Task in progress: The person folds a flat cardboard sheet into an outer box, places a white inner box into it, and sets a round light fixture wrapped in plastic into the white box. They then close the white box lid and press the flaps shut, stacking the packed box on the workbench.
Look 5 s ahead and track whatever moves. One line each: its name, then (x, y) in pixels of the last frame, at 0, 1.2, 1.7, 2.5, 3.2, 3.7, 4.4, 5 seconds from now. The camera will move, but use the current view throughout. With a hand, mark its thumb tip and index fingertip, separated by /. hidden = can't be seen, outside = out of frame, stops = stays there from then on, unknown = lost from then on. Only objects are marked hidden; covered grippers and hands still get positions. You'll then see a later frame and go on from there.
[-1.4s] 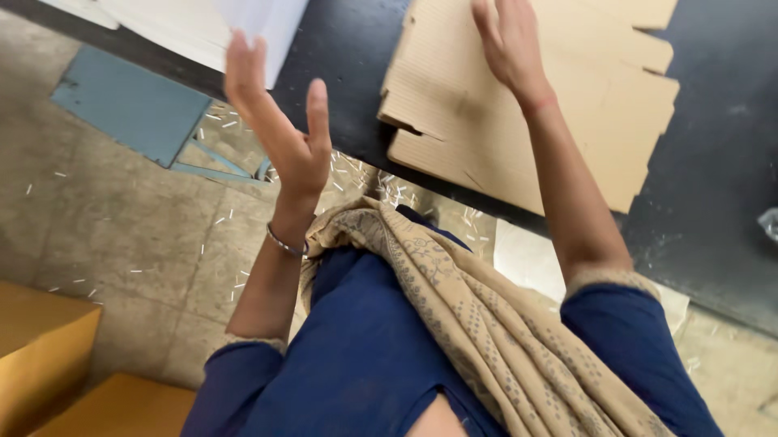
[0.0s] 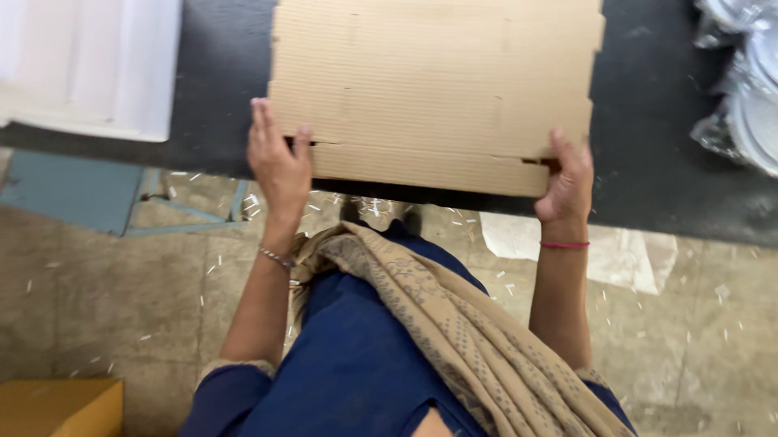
white and brown cardboard box: (435, 79) (436, 92) (446, 76) (445, 93) (452, 92) (443, 91) (439, 103) (443, 82)
left hand: (305, 124)/(259, 97) (439, 167)/(422, 121) (374, 11)/(366, 29) (416, 58)/(409, 24) outside/(414, 0) (275, 31)/(295, 32) (393, 164)/(388, 128) unknown
right hand: (560, 133)/(560, 112) (421, 157)/(454, 117) (537, 33)/(518, 39) (466, 67)/(502, 37) outside/(551, 34) (656, 60)/(631, 50) (428, 201)/(433, 175) (447, 158)/(436, 156)

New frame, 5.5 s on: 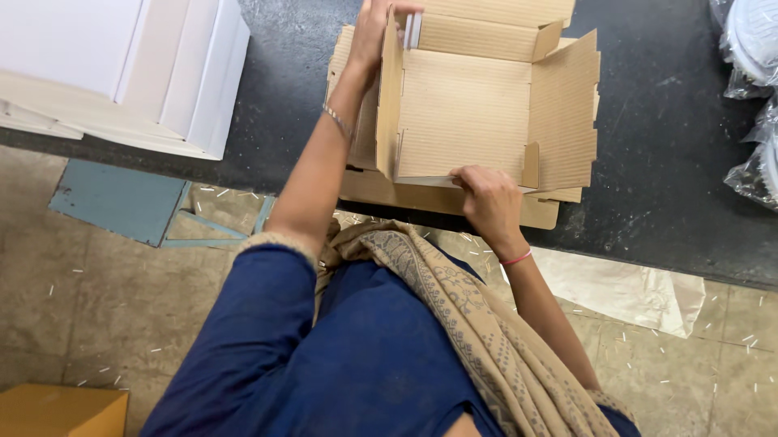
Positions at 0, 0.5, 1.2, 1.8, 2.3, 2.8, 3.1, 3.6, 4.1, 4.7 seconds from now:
white and brown cardboard box: (468, 103) (485, 98) (488, 106) (526, 90) (518, 91) (475, 88) (447, 86) (444, 88) (440, 91) (429, 87)
left hand: outside/(426, 3) (422, 26)/outside (422, 57)/(407, 26) (494, 161)/(490, 133) (500, 131)/(479, 117) unknown
right hand: (464, 180)/(455, 177) (479, 177)/(470, 176) (447, 184)/(461, 167) (525, 157)/(520, 139) (504, 138)/(517, 144) (554, 142)/(534, 115) (574, 105)/(549, 87) (553, 103)/(521, 107) (512, 107)/(486, 92) (477, 137)/(471, 123)

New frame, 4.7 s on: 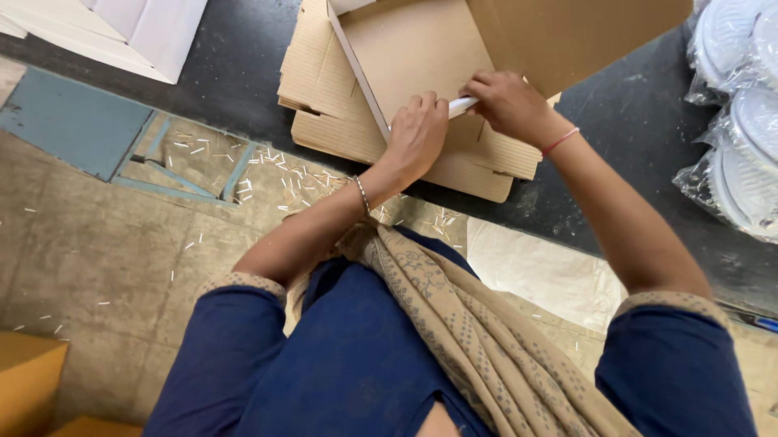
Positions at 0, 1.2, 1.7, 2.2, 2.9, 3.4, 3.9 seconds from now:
white and brown cardboard box: (425, 51) (417, 57) (417, 57) (417, 57) (417, 57) (455, 77) (448, 71)
round light fixture in plastic wrap: hidden hidden hidden (682, 70) (453, 72) (443, 89) (443, 89)
left hand: (441, 117)/(439, 113) (475, 148)/(498, 141) outside/(466, 417) (272, 414)/(388, 372) (225, 319)/(339, 317) unknown

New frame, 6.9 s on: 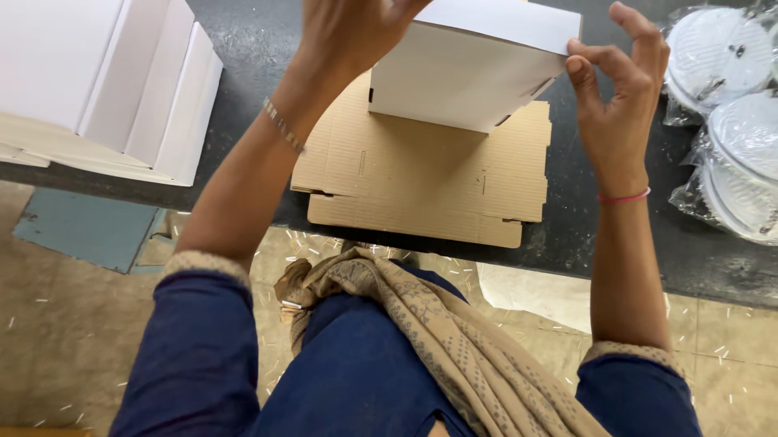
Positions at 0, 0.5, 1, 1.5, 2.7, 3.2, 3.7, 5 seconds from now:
white and brown cardboard box: (462, 67) (460, 78) (470, 65) (478, 53) (166, 1) (61, 23) outside outside
white and brown cardboard box: (423, 140) (423, 140) (423, 140) (423, 140) (423, 140) (423, 140) (423, 140) (382, 150)
right hand: (569, 65)/(572, 54) (536, 79)/(551, 90) (374, 84)/(385, 87) (373, 186)/(363, 197) (242, 3)/(237, 8) outside (267, 102)/(291, 58) (488, 197)/(509, 184)

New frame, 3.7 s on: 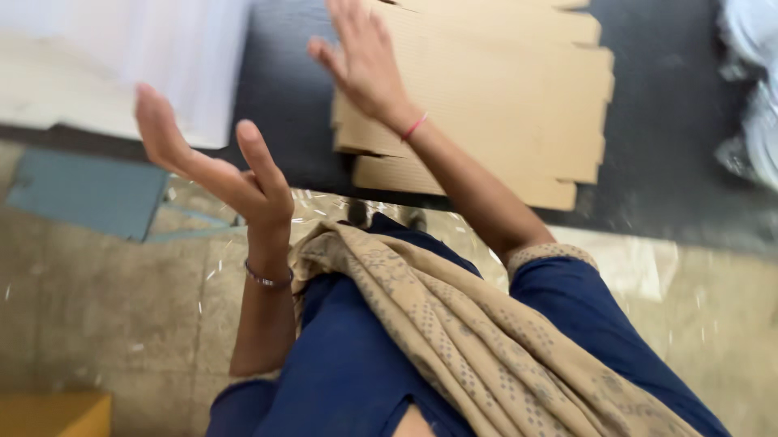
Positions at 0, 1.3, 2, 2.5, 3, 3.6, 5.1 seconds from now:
white and brown cardboard box: (474, 85) (418, 96) (419, 84) (408, 97) (412, 112) (413, 110) (409, 139)
left hand: (244, 126)/(160, 104) (327, 133)/(276, 114) (310, 157)/(285, 139) (339, 151)/(326, 117) (408, 167)/(383, 136) (360, 44)/(327, 15) (261, 57)/(286, 68)
right hand: (303, 38)/outside (528, 146)/(547, 132) (537, 141)/(537, 121) (493, 160)/(503, 133) (447, 154)/(432, 143) (475, 75)/(496, 57) (569, 115)/(529, 117)

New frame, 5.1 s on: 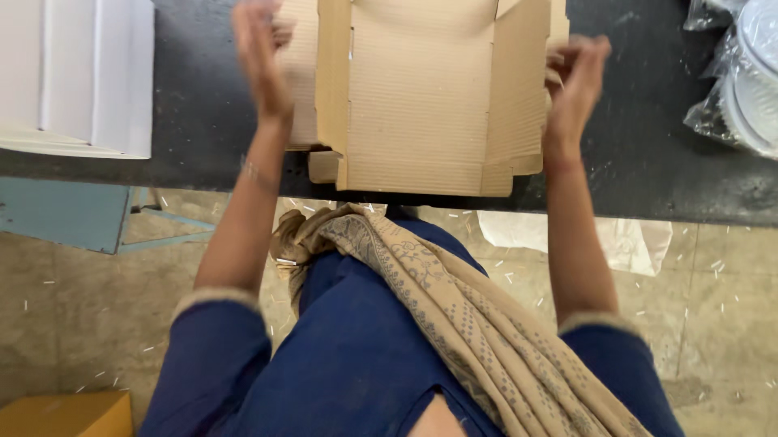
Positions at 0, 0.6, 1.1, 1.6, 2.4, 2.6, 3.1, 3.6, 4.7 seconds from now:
white and brown cardboard box: (423, 91) (418, 99) (434, 67) (433, 65) (455, 53) (460, 53) (448, 56) (487, 31) hidden
left hand: (259, 4)/(287, 18) (367, 177)/(364, 136) (251, 29)/(284, 5) outside (392, 4)/outside (399, 13)/outside (372, 17)/outside (412, 109)/(404, 92) unknown
right hand: (603, 40)/(555, 52) (420, 212)/(417, 187) (445, 150)/(431, 144) (441, 150)/(430, 147) (459, 130)/(446, 128) (460, 134)/(445, 132) (439, 146)/(443, 137) (480, 109)/(471, 90) (484, 106)/(465, 80)

